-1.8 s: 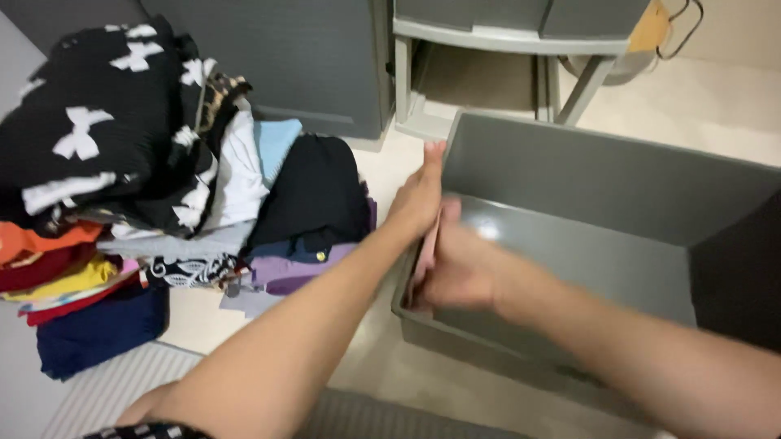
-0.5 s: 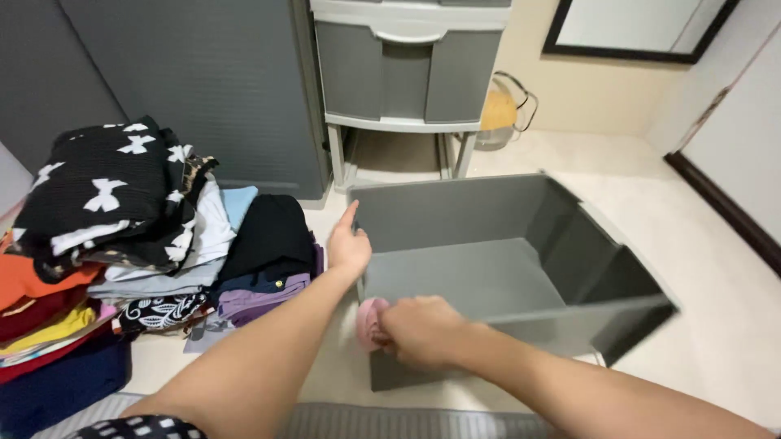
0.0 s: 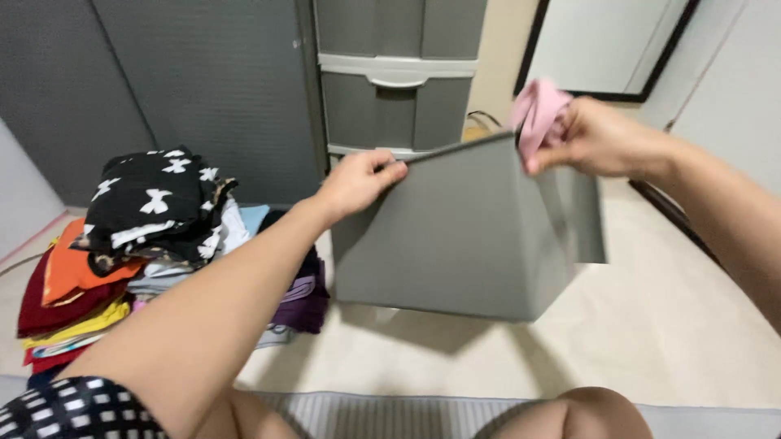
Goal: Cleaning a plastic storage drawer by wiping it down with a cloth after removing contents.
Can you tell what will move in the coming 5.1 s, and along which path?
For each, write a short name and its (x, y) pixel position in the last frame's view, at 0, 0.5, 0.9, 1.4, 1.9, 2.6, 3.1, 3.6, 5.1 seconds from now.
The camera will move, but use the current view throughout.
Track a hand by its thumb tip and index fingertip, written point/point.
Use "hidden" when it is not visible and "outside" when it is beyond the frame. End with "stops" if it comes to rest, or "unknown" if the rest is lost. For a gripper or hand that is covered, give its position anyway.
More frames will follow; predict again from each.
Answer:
gray plastic storage drawer: (464, 232) (461, 216) (433, 200) (438, 190) (427, 194) (416, 185) (408, 184) (423, 186) (408, 178)
pink cleaning cloth: (539, 116) (514, 143) (504, 124) (379, 133) (396, 114) (412, 145) (500, 122) (420, 100) (447, 178)
left hand: (405, 169)/(396, 177) (468, 120)/(445, 131) (395, 120)/(357, 135) (322, 79)/(328, 127) (319, 88)/(322, 122) (304, 89)/(312, 114) (298, 90)/(303, 111) (318, 92)/(319, 121) (290, 94)/(302, 116)
right hand: (532, 168)/(536, 164) (541, 144)/(527, 116) (492, 133)/(511, 96) (379, 164)/(377, 104) (369, 144)/(400, 90) (407, 174)/(415, 131) (489, 130)/(519, 89) (398, 130)/(422, 82) (437, 233)/(434, 163)

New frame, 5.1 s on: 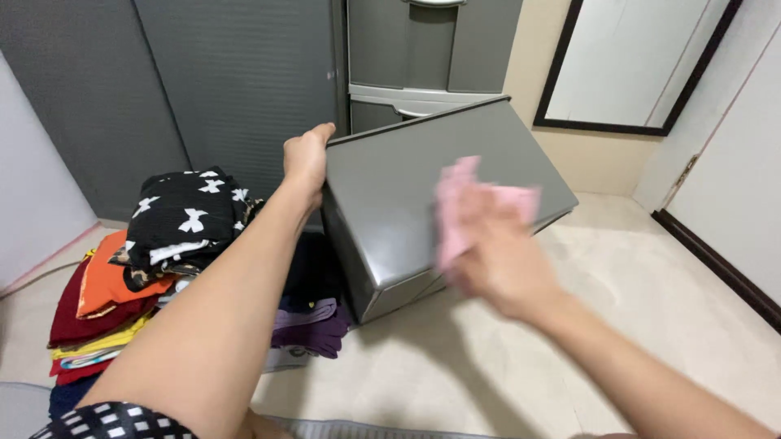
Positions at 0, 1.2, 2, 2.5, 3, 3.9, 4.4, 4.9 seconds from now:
gray plastic storage drawer: (433, 205) (415, 227) (409, 229) (413, 254) (399, 267) (411, 257) (422, 255) (428, 248)
pink cleaning cloth: (473, 207) (537, 79) (485, 171) (404, 154) (514, 208) (537, 237) (485, 202) (558, 222)
left hand: (328, 123)/(336, 143) (462, 117)/(419, 147) (348, 115)/(351, 146) (299, 146)/(315, 181) (259, 176)/(287, 210) (293, 158)/(303, 195) (306, 159)/(330, 191) (317, 150)/(322, 196)
right hand: (462, 260)/(461, 193) (525, 84)/(496, 78) (475, 190)/(473, 171) (385, 180)/(382, 176) (501, 217)/(509, 198) (525, 229)/(518, 228) (469, 214)/(461, 200) (554, 222)/(558, 210)

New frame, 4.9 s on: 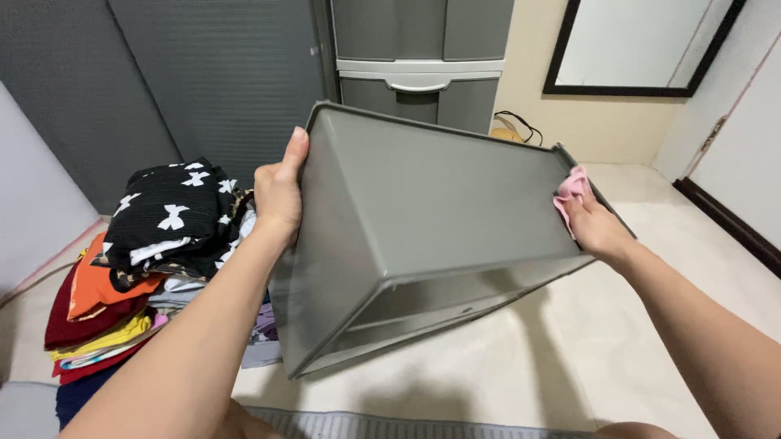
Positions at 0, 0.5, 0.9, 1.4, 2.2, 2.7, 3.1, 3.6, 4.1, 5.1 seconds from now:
gray plastic storage drawer: (427, 232) (423, 257) (448, 286) (441, 283) (445, 279) (467, 240) (479, 227) (438, 199) (444, 196) (409, 188)
pink cleaning cloth: (571, 195) (521, 159) (487, 174) (504, 211) (573, 267) (463, 144) (484, 89) (562, 218) (381, 111) (485, 217)
left hand: (298, 132)/(311, 183) (311, 144)/(325, 188) (300, 210)/(340, 225) (313, 245)/(332, 240) (314, 246)/(326, 243) (332, 234)/(351, 227) (360, 147)/(399, 147) (334, 150)/(370, 141) (312, 156)/(349, 135) (291, 166)/(337, 146)
right hand: (566, 195)/(571, 182) (508, 180)/(530, 146) (458, 201)/(470, 157) (495, 220)/(498, 236) (566, 272)/(573, 270) (449, 204)/(436, 186) (440, 146)/(430, 114) (532, 233)/(525, 222) (342, 171)/(334, 149) (450, 248)/(446, 252)

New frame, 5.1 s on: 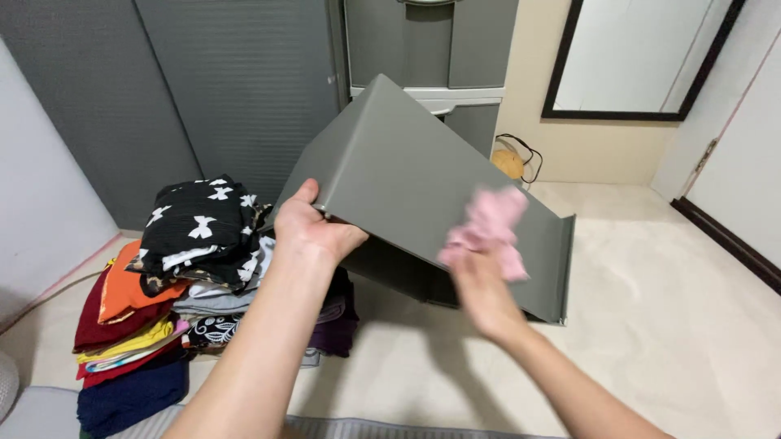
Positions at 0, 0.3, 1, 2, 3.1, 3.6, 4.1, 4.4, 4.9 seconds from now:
gray plastic storage drawer: (421, 201) (416, 201) (412, 210) (433, 209) (484, 324) (470, 291) (472, 273) (485, 278) (471, 282)
pink cleaning cloth: (491, 229) (485, 225) (546, 251) (538, 285) (597, 319) (636, 226) (576, 236) (517, 204) (548, 192)
left hand: (315, 181)/(356, 163) (317, 183)/(358, 167) (305, 197)/(345, 182) (350, 174)/(386, 170) (409, 380)/(414, 357) (447, 287)/(437, 257) (460, 204)/(441, 215) (461, 174)/(436, 214) (458, 182)/(424, 233)
right hand: (459, 258)/(454, 263) (455, 247)/(454, 231) (531, 256)/(542, 243) (492, 327)/(513, 297) (572, 331)/(571, 335) (653, 230)/(646, 246) (588, 230)/(595, 212) (485, 201)/(498, 181) (550, 184)/(542, 215)

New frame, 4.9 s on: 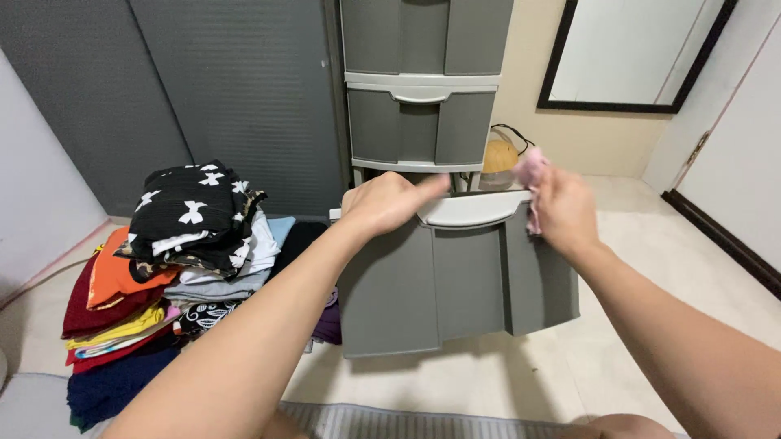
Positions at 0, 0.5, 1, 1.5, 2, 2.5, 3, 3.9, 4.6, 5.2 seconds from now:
gray plastic storage drawer: (454, 268) (462, 250) (454, 245) (447, 252) (448, 247) (454, 242) (443, 269) (430, 284) (432, 290) (425, 272)
pink cleaning cloth: (531, 180) (491, 223) (498, 276) (556, 218) (560, 257) (387, 244) (408, 347) (473, 343) (551, 255) (489, 257)
left hand: (441, 169)/(409, 221) (445, 179)/(417, 186) (437, 172)/(414, 182) (436, 178)/(413, 186) (437, 176)/(413, 188) (436, 179)/(415, 184) (435, 228)/(414, 234) (413, 351)/(391, 337) (445, 299)/(430, 299) (468, 362)/(463, 333)
right hand: (533, 172)/(525, 203) (446, 250)/(452, 213) (478, 312)/(466, 274) (529, 238)/(524, 223) (536, 287)/(532, 262) (374, 270)/(374, 247) (444, 390)/(418, 376) (496, 344)/(482, 324) (567, 265)/(562, 258) (500, 253)/(500, 252)

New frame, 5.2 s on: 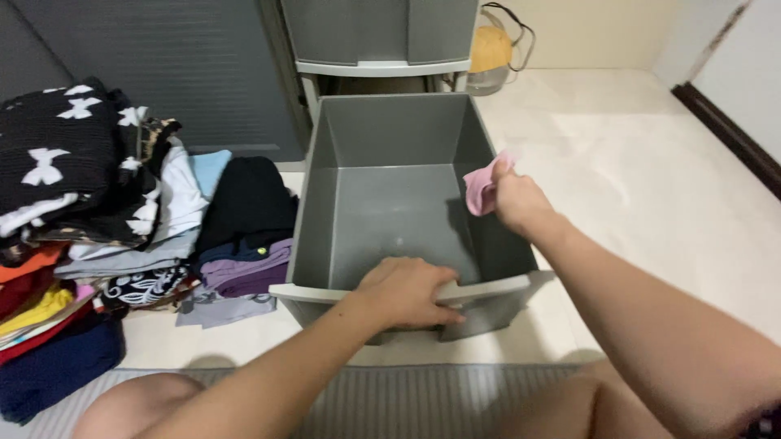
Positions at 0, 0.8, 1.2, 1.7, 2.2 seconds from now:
gray plastic storage drawer: (403, 213) (409, 207) (411, 197) (409, 199) (403, 230)
pink cleaning cloth: (484, 185) (481, 161) (464, 112) (486, 168) (573, 326)
left hand: (458, 325)/(452, 286) (462, 322)/(449, 296) (447, 310)/(449, 299) (463, 316)/(455, 289) (442, 264)/(437, 250)
right hand: (497, 178)/(496, 175) (492, 147)/(495, 155) (462, 134)/(468, 121) (504, 180)/(505, 167) (447, 242)/(443, 221)

